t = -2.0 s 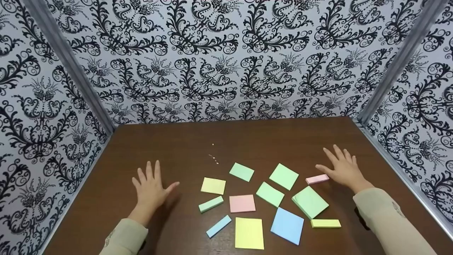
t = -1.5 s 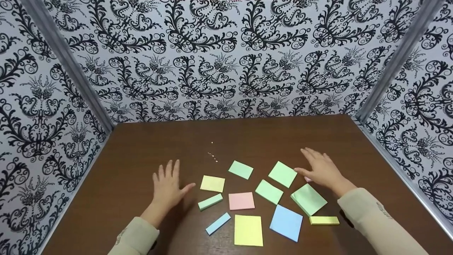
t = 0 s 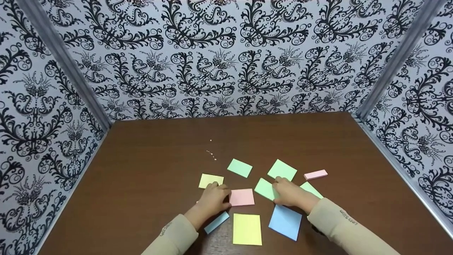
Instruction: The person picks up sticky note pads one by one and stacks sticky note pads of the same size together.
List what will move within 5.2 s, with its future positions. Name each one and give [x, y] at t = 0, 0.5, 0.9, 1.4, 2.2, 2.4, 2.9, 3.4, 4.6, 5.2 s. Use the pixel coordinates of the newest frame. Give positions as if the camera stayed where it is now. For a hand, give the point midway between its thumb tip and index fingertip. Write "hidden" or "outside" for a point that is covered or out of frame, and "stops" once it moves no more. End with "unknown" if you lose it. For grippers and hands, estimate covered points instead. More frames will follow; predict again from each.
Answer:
small green rectangular sticky note pad: [268, 190] [268, 189] [268, 190] [268, 190] [264, 184] [259, 184] [245, 189] [243, 194] stops
right hand: [276, 198] [278, 200] [278, 201] [278, 201] [275, 193] [267, 191] [254, 194] [250, 197] stops

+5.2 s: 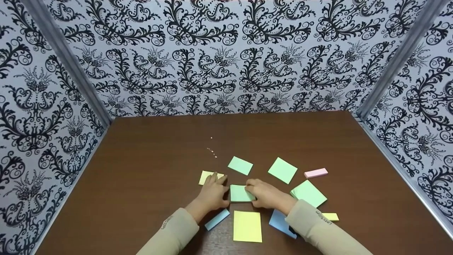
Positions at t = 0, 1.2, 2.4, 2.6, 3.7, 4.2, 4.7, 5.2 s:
right hand: [250, 198] [250, 198] [250, 197] [252, 193] [250, 169] [247, 176] stops

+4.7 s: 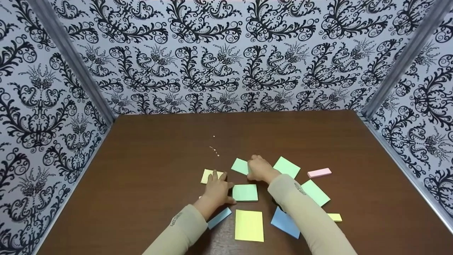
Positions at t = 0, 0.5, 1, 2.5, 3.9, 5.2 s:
small green rectangular sticky note pad: [243, 166] [245, 169] [247, 170] [245, 190] stops
right hand: [250, 175] [251, 176] [255, 176] [252, 194] stops

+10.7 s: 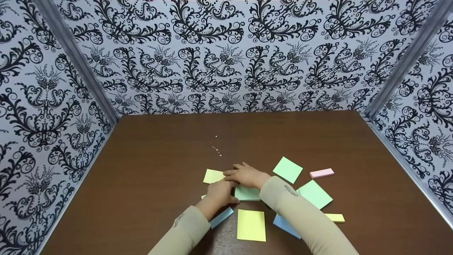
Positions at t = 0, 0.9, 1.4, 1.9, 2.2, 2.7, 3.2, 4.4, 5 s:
small yellow rectangular sticky note pad: [215, 177] [225, 173] [230, 172] [229, 172] [230, 172] [246, 173] [254, 174] [249, 189] [249, 190]
right hand: [232, 184] [243, 179] [251, 175] [239, 180] [240, 180] [256, 180] [264, 182] [255, 194] [254, 195]

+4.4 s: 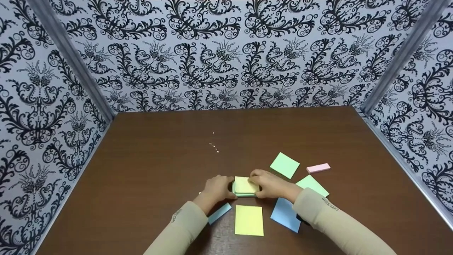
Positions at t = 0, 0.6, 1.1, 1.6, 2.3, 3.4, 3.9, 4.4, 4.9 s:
left hand: [237, 191] [234, 194] [232, 198] [231, 198] [234, 189] [232, 195] stops

